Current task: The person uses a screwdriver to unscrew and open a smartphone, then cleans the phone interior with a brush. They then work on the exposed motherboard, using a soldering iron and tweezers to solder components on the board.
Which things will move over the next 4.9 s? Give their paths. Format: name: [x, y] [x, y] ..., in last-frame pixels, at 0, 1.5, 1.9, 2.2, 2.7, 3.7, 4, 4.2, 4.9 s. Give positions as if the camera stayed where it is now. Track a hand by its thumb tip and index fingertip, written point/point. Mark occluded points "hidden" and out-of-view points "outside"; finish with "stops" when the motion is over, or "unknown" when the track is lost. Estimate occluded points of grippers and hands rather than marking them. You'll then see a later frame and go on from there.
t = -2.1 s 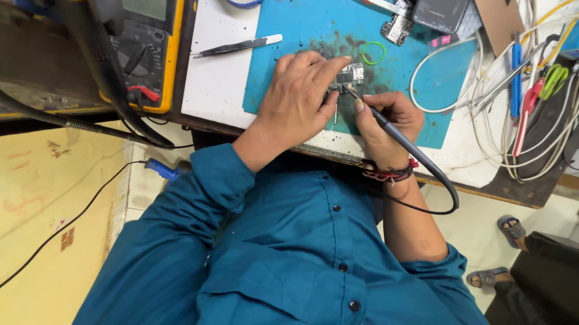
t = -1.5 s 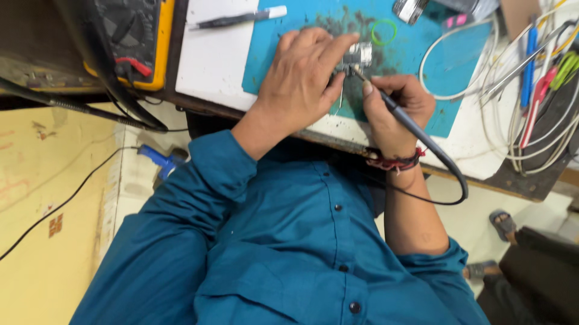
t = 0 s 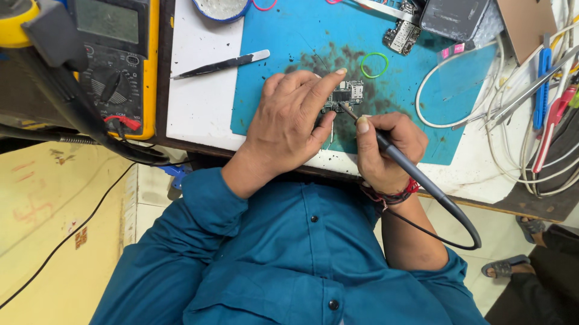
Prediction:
grey soldering iron: [403, 161] [385, 132] [372, 136] [367, 135] [355, 134] [395, 134] [399, 137] [401, 138] [396, 140]
small phone motherboard: [343, 96] [334, 86] stops
silver tweezers: [385, 9] [385, 9] [385, 9] [385, 9] [385, 9] outside outside [322, 11] [195, 8]
left hand: [331, 117]/[341, 68] [341, 93]/[331, 74] [326, 84]/[324, 70] [328, 94]/[321, 55] [318, 92]/[324, 69] unknown
right hand: [364, 117]/[370, 125] [367, 103]/[383, 78] [355, 107]/[367, 79] [344, 109]/[360, 81] [348, 109]/[352, 78] [374, 102]/[405, 78] [377, 107]/[407, 85] [378, 108]/[408, 89] [373, 108]/[398, 88]

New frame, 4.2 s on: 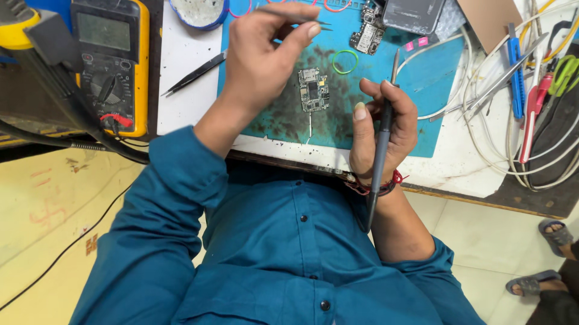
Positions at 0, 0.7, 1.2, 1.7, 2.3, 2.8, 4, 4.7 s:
grey soldering iron: [385, 135] [379, 137] [379, 137] [385, 137] [387, 153] [388, 158] stops
silver tweezers: [294, 17] [179, 19] [169, 18] [153, 19] [282, 82] [293, 92] stops
left hand: [314, 21]/[316, 6] outside outside outside [302, 81]/[301, 76] [312, 93]/[306, 86] stops
right hand: [361, 108]/[386, 87] [356, 108]/[376, 86] [356, 109]/[375, 90] [367, 111]/[386, 85] [352, 115]/[361, 107] [352, 121]/[360, 118] [345, 119]/[352, 119] [349, 114]/[355, 112]

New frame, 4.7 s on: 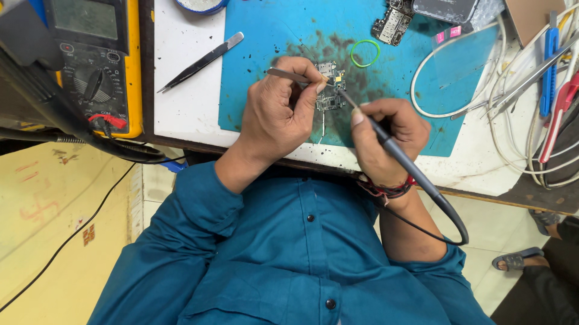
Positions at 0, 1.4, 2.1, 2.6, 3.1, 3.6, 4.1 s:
grey soldering iron: [399, 155] [375, 129] [398, 151] stops
silver tweezers: [299, 79] [285, 73] [291, 76] stops
left hand: [322, 82]/[314, 77] [312, 73]/[304, 70] [315, 79]/[309, 75] stops
right hand: [360, 106]/[366, 104] [348, 101]/[380, 65] [357, 111]/[362, 114] stops

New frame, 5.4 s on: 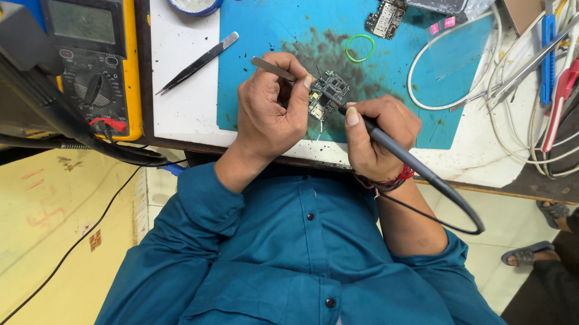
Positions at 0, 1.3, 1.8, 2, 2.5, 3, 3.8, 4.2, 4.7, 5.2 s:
grey soldering iron: [394, 149] [354, 126] [381, 130] [396, 162] [391, 161] [388, 161] [395, 152] [389, 155] [386, 158] [385, 159]
right hand: [351, 109]/[355, 113] [329, 116]/[336, 83] [359, 108]/[382, 89] [361, 125]/[367, 123] [354, 123]/[361, 124] [352, 121]/[357, 123] [362, 121]/[368, 111] [355, 124]/[360, 123] stops

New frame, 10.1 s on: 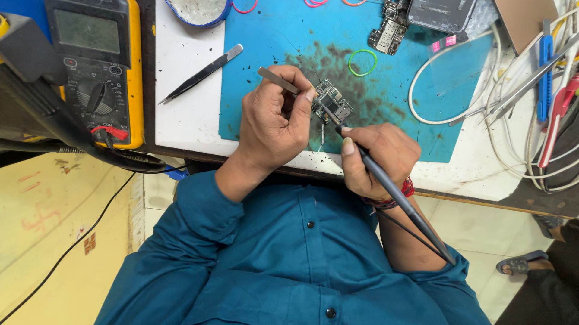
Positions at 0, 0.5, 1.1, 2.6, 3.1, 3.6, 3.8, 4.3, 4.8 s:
grey soldering iron: [378, 172] [378, 173] [379, 175] hidden [350, 125] [376, 123] [388, 143] [393, 163] [391, 163]
silver tweezers: [287, 85] [285, 84] [286, 85] [220, 98] [249, 113] [269, 97] [277, 93] [289, 100] [289, 100]
left hand: [311, 88]/[305, 85] [309, 88]/[304, 83] [310, 88]/[304, 84] [246, 89]/[230, 82] [273, 112]/[264, 101] [295, 97]/[289, 85] [302, 91]/[298, 81] [311, 99]/[306, 92] [311, 99]/[306, 94]

